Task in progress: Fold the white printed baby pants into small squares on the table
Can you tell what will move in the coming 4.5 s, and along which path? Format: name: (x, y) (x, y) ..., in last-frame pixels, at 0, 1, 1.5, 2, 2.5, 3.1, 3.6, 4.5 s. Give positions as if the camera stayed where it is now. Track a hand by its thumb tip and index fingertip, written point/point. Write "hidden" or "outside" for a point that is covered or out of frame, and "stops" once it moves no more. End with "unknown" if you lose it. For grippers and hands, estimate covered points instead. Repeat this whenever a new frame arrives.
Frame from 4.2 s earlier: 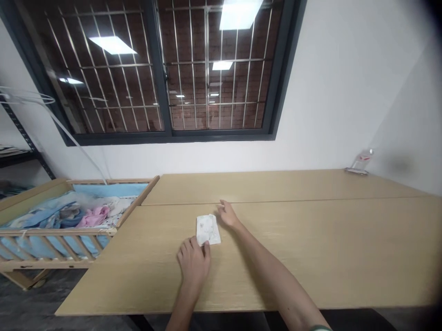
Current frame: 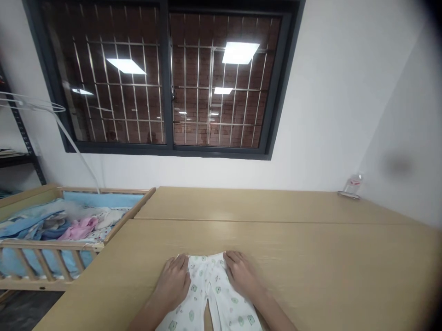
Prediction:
white printed baby pants: (208, 294) (204, 264) (201, 266) (202, 266) (187, 264) (182, 274) (182, 274) (182, 267)
left hand: (184, 272)/(190, 258) (198, 236)/(197, 228) (261, 323)/(251, 320) (250, 316)/(247, 319) (199, 295)/(196, 315) (164, 308)/outside (155, 324)/outside outside
right hand: (230, 266)/(222, 257) (220, 225)/(218, 219) (218, 221)/(219, 223) (216, 222)/(220, 221) (202, 211)/(205, 207) (184, 221)/(185, 215) (180, 219)/(183, 218) outside/(144, 310)

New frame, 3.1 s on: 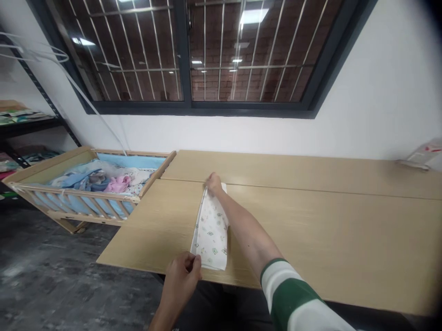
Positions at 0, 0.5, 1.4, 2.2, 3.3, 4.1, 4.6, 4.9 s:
white printed baby pants: (211, 228) (211, 228) (214, 225) (214, 225) (214, 230) (224, 223) (218, 215) (218, 214)
left hand: (199, 253)/(197, 271) (192, 260)/(190, 270) (214, 281)/(212, 268) (211, 283)/(214, 261) (196, 275)/(205, 265) (210, 218)/(212, 218) (212, 194)/(211, 196) (211, 197)/(210, 195)
right hand: (208, 184)/(209, 179) (205, 182)/(207, 181) (196, 268)/(182, 251) (206, 199)/(203, 190) (225, 281)/(217, 265) (239, 224)/(233, 222) (228, 199)/(225, 196) (229, 197)/(227, 191)

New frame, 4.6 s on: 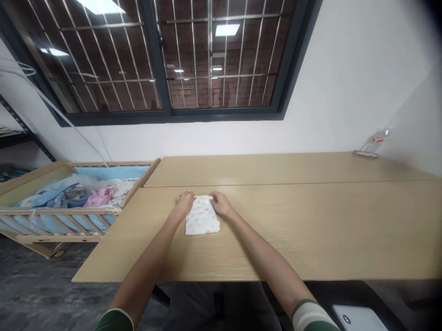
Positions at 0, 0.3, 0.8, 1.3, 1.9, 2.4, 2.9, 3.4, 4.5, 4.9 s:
left hand: (195, 196)/(195, 197) (194, 199)/(193, 197) (214, 246)/(207, 234) (212, 245)/(206, 231) (210, 245)/(206, 230) (192, 237)/(197, 233) (190, 230)/(192, 233) (192, 203)/(194, 204) (209, 213)/(204, 200) (206, 213)/(200, 200)
right hand: (211, 199)/(209, 196) (211, 197)/(210, 192) (189, 239)/(177, 230) (193, 222)/(185, 212) (195, 206)/(190, 196) (212, 233)/(208, 224) (216, 225)/(214, 228) (216, 200)/(214, 203) (204, 217)/(200, 203) (208, 213)/(212, 199)

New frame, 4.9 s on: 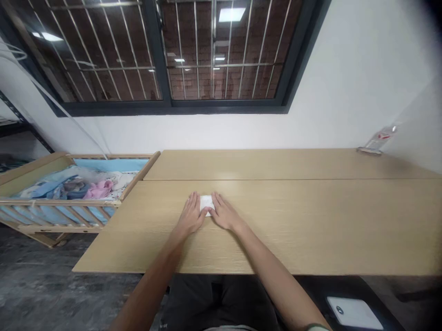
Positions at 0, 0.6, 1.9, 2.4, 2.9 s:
white printed baby pants: (206, 205) (206, 204) (214, 213) stops
left hand: (206, 207)/(200, 194) (200, 213)/(204, 201) (221, 231)/(211, 215) (228, 238)/(218, 220) (225, 238)/(217, 219)
right hand: (208, 207)/(212, 193) (216, 211)/(210, 198) (207, 208)/(200, 194) (210, 226)/(199, 215) (212, 205)/(204, 196)

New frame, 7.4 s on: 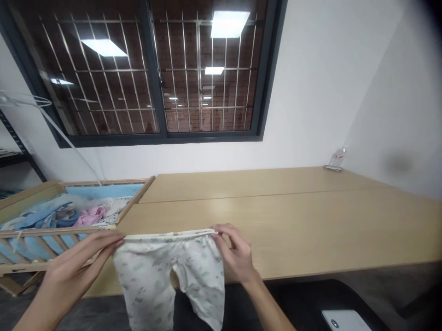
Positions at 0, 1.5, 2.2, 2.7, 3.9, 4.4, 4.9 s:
white printed baby pants: (173, 276) (208, 250) (208, 237) (206, 237) (191, 243) (188, 243) (188, 239)
left hand: (122, 244)/(129, 232) (191, 219)/(191, 211) (206, 217)/(205, 215) (253, 270)/(247, 270) (182, 264)/(176, 285) (170, 273)/(168, 288) (189, 288)/(185, 266)
right hand: (216, 235)/(213, 229) (222, 214)/(219, 211) (221, 203)/(220, 200) (220, 202)/(221, 203) (190, 198)/(193, 196) (186, 202)/(188, 199) (171, 228)/(168, 221)

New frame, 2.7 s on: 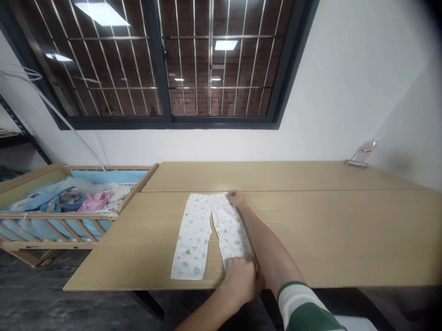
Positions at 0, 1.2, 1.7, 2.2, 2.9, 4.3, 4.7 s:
white printed baby pants: (211, 232) (195, 238) (192, 238) (192, 237) (192, 237) (192, 237) (194, 240)
left hand: (262, 275)/(255, 272) (186, 262)/(179, 283) (172, 269)/(171, 285) (192, 288)/(188, 265) (191, 294)/(192, 269) (176, 286)/(185, 271) (170, 290)/(187, 281)
right hand: (227, 195)/(227, 197) (196, 190)/(198, 188) (191, 194)/(193, 190) (174, 223)/(172, 215) (182, 244)/(174, 230) (194, 265)/(189, 262) (204, 290)/(196, 279)

